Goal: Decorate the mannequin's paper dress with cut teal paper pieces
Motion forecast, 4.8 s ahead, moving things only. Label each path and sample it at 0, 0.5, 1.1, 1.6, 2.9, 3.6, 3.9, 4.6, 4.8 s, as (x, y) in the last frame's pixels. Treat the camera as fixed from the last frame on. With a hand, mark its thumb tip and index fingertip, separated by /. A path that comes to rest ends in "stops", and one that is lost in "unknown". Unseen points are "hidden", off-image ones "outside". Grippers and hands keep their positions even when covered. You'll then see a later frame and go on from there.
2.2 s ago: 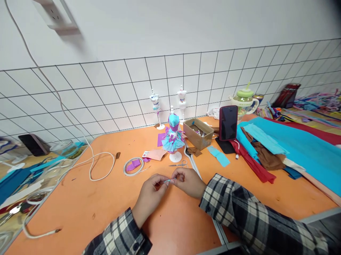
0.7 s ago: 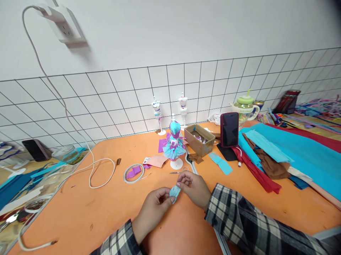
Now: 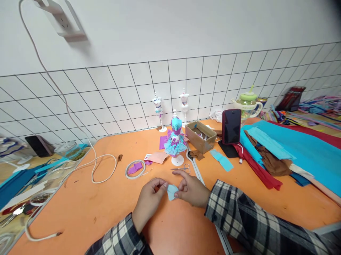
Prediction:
small teal paper piece: (172, 192) (173, 190) (174, 184) (176, 183) (176, 185) (177, 188) stops
left hand: (168, 183)/(169, 189) (167, 184)/(170, 181) (174, 196)/(176, 198) (174, 190)/(176, 194) stops
right hand: (176, 196)/(172, 174) (174, 200)/(175, 198) (178, 193)/(177, 192) (180, 190)/(179, 189) stops

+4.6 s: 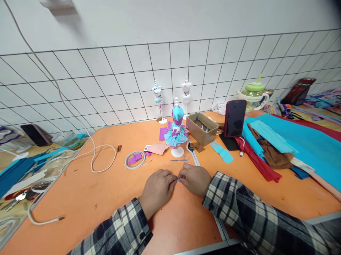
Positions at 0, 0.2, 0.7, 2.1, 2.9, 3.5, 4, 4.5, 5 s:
small teal paper piece: (178, 179) (178, 180) (180, 180) (172, 180) (172, 182) (173, 184) (180, 177) (172, 168) (175, 171)
left hand: (175, 181)/(177, 181) (175, 180)/(177, 182) (175, 182)/(177, 182) (174, 180)/(175, 182) (173, 182)/(177, 182) (175, 183)/(176, 185) (181, 179)/(185, 181) (172, 168)/(173, 169) (174, 171)/(176, 173)
right hand: (179, 178)/(181, 179) (179, 178)/(180, 178) (181, 179)/(182, 180) (178, 179)/(176, 178) (178, 180)/(178, 181) (187, 161)/(189, 160) (185, 161)/(184, 162) (180, 163)/(177, 168) (175, 171)/(178, 173)

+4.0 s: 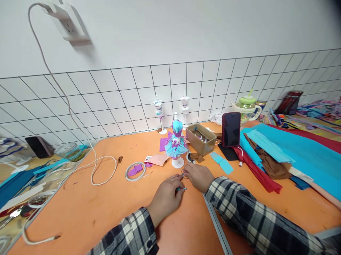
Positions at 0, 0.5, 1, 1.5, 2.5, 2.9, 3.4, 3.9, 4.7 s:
small teal paper piece: (182, 189) (173, 179) (176, 182) (178, 183) (178, 185) (176, 184) (178, 183) (176, 193) (176, 184)
left hand: (183, 191)/(187, 193) (173, 179)/(175, 180) (175, 183)/(178, 184) (177, 184)/(180, 184) (179, 186)/(180, 187) (176, 184)/(177, 185) (177, 183)/(179, 185) (178, 194)/(182, 197) (175, 184)/(176, 184)
right hand: (186, 172)/(185, 173) (181, 174)/(179, 180) (176, 182)/(179, 184) (178, 183)/(182, 183) (180, 185)/(178, 183) (180, 184)/(179, 180) (180, 182)/(180, 183) (182, 190)/(181, 192) (177, 185)/(179, 185)

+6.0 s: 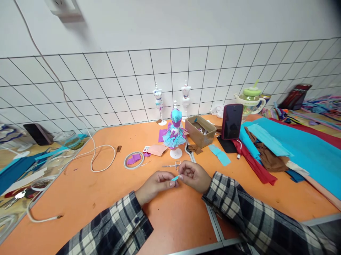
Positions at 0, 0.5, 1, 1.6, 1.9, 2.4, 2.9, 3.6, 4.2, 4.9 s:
left hand: (176, 182)/(179, 187) (173, 175)/(179, 182) (175, 173)/(181, 179) (175, 175)/(176, 177) (173, 172)/(174, 175) (179, 176)/(176, 170) (173, 168)/(174, 170) (175, 175)/(173, 169) (177, 177)/(176, 171) (178, 179)/(176, 172)
right hand: (177, 178)/(180, 177) (179, 171)/(179, 171) (175, 174)/(176, 173) (176, 175)/(174, 172) (178, 174)/(174, 168) (177, 171)/(178, 169) (177, 170)/(178, 167) (255, 128)/(262, 119) (229, 137)/(229, 131) (229, 137)/(229, 131)

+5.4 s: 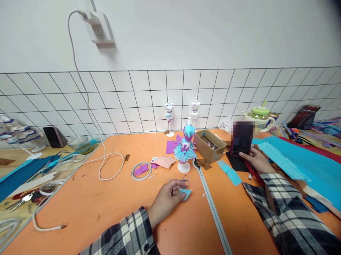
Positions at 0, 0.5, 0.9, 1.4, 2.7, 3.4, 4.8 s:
small teal paper piece: (186, 193) (186, 194) (185, 193) (185, 199) (189, 197) (191, 165) (189, 159)
left hand: (189, 196)/(187, 188) (190, 195)/(188, 188) (188, 195)/(187, 186) (183, 200)/(189, 184) (184, 189)/(186, 183) (185, 161)/(184, 162) (185, 164)/(185, 163)
right hand: (239, 153)/(239, 147) (239, 153)/(240, 147) (260, 149)/(265, 142) (187, 207)/(182, 198) (191, 197)/(190, 195) (192, 165)/(191, 162) (192, 157)/(193, 156)

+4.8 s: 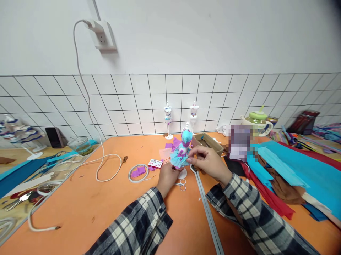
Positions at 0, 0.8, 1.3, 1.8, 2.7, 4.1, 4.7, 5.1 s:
small teal paper piece: (184, 162) (193, 158) (189, 160) (192, 156) (187, 161) (184, 161) (182, 160) (182, 159)
right hand: (187, 160)/(189, 159) (194, 155)/(197, 155) (190, 159)/(192, 159) (194, 155)/(196, 155) (188, 160)/(190, 159) (186, 160)/(187, 160) stops

